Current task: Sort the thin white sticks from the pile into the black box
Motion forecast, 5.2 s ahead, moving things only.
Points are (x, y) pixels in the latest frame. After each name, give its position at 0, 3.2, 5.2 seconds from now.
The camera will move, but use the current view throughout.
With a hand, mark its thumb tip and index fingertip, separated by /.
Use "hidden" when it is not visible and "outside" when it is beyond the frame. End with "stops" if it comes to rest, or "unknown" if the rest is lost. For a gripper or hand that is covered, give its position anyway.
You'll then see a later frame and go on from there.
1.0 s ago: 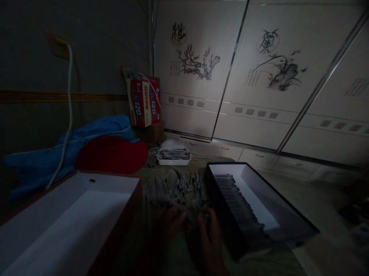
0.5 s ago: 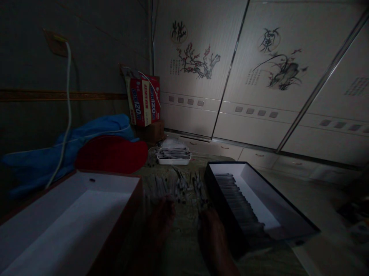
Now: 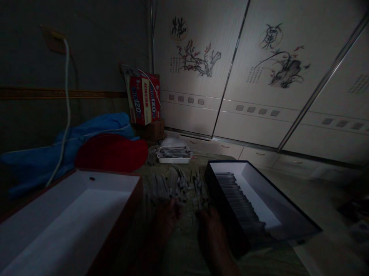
translucent white pen barrel: (170, 201) (181, 208) (178, 208)
right hand: (207, 224)/(196, 214) (196, 218)/(191, 223) (208, 214)/(206, 208)

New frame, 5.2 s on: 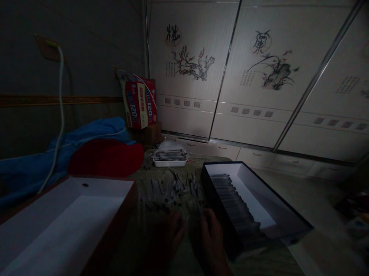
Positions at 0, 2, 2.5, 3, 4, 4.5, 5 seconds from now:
translucent white pen barrel: (173, 212) (175, 219) (176, 216) (236, 190) hidden hidden hidden
left hand: (182, 225)/(183, 223) (166, 205)/(169, 205) (169, 201)/(173, 205) (163, 202)/(169, 206) (158, 203)/(165, 207) (149, 204)/(157, 209) unknown
right hand: (203, 217)/(201, 210) (182, 230)/(177, 239) (185, 221)/(182, 236) (252, 200)/(247, 197) (222, 209)/(215, 206) (194, 198)/(189, 198) (171, 225)/(166, 213)

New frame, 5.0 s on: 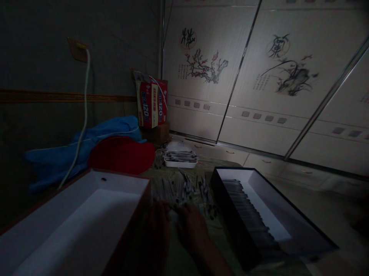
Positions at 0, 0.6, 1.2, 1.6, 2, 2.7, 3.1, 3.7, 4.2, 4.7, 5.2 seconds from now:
translucent white pen barrel: hidden (183, 203) (171, 204) (172, 205) (171, 204) (170, 204) (171, 205) (171, 203) (173, 204) (180, 206) (182, 207)
thin dark pen refill: hidden hidden hidden (197, 194) (202, 205) (201, 213) (198, 214) hidden hidden hidden hidden
right hand: (183, 225)/(178, 212) (191, 214)/(193, 217) (205, 200)/(203, 200) (204, 201)/(203, 202) (211, 211)/(208, 212) (216, 220)/(212, 219) (211, 222)/(206, 220) (198, 209)/(192, 210) (197, 210)/(195, 211) (200, 219)/(199, 218) (201, 218)/(198, 222)

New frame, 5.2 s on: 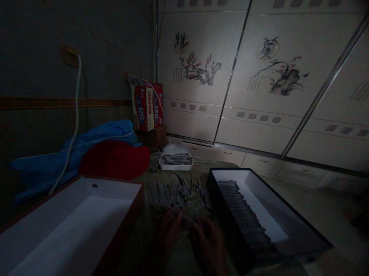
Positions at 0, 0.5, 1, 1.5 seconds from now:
right hand: (195, 223)/(192, 227) (195, 234)/(198, 221) (195, 232)/(194, 223) (195, 232)/(193, 226)

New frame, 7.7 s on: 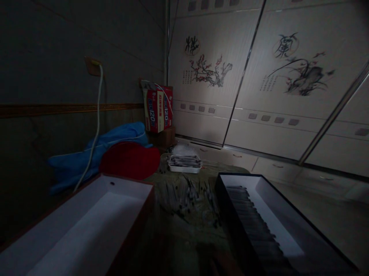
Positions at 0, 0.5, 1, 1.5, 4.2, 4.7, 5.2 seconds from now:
translucent white pen barrel: hidden hidden hidden (188, 214) hidden hidden (176, 211)

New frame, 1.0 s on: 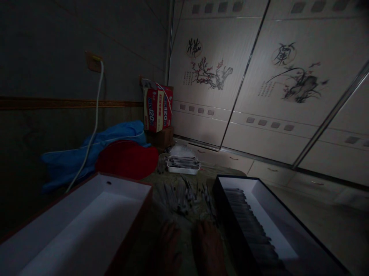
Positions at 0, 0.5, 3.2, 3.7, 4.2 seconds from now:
translucent white pen barrel: hidden (186, 217) hidden hidden (175, 213)
right hand: (205, 238)/(195, 228) (201, 235)/(198, 228) (215, 237)/(213, 232) (203, 235)/(200, 229) unknown

